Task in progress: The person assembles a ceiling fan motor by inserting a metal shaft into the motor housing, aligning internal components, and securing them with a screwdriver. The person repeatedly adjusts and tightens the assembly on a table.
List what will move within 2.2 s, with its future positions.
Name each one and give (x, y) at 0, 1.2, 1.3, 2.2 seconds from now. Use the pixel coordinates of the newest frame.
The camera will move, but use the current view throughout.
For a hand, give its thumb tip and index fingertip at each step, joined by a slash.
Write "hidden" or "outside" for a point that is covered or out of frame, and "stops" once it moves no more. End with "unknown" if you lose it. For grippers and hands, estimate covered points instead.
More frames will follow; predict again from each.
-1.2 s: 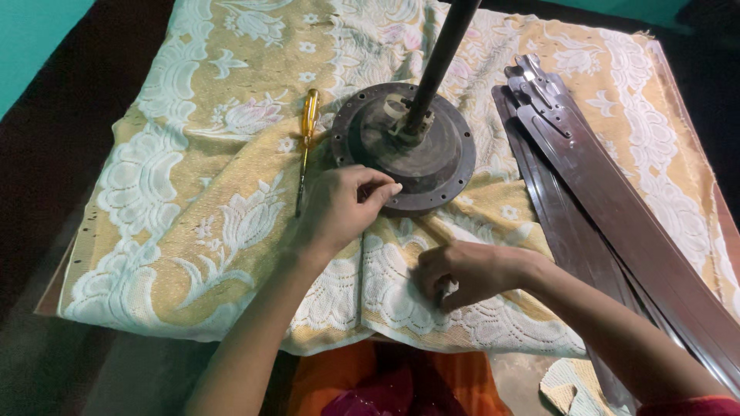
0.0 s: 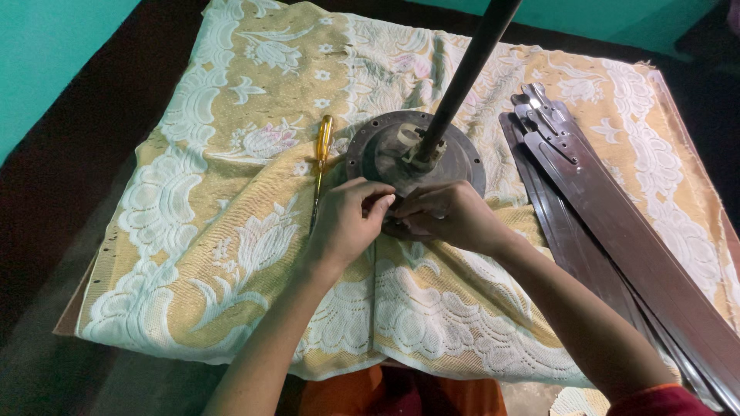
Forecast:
left hand: (390, 196)/(390, 189) (382, 195)/(381, 187) (371, 188)/(372, 179) (320, 170)/(306, 162)

